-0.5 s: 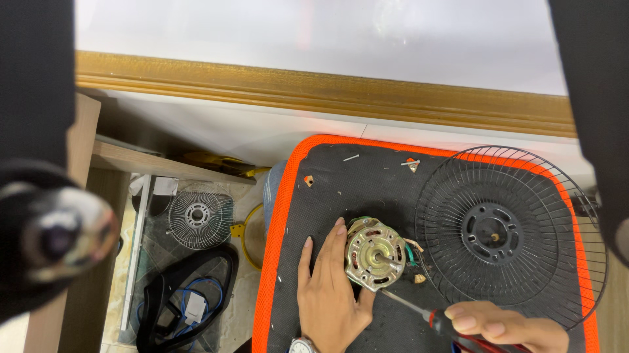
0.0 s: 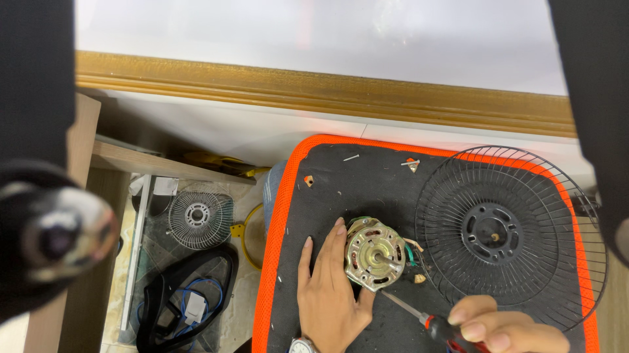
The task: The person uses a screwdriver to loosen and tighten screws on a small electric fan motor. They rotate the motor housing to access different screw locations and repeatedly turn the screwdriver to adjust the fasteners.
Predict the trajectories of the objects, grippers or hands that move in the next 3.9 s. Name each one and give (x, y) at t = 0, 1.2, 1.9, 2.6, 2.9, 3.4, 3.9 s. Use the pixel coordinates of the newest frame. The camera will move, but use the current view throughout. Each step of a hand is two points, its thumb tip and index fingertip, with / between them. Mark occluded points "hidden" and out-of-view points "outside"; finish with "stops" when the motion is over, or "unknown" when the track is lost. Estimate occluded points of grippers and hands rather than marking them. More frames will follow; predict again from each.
red and black screwdriver: (440, 329) (450, 323) (442, 322) (444, 322) (422, 333) (396, 321) (419, 327)
left hand: (368, 282)/(338, 229) (368, 280)/(337, 229) (371, 281)/(361, 235) stops
right hand: (500, 352)/(504, 342) (496, 341)/(519, 327) outside/(502, 337) (469, 339)/(479, 309) (462, 343)/(464, 322) (415, 303)/(413, 298) (458, 332)/(446, 315)

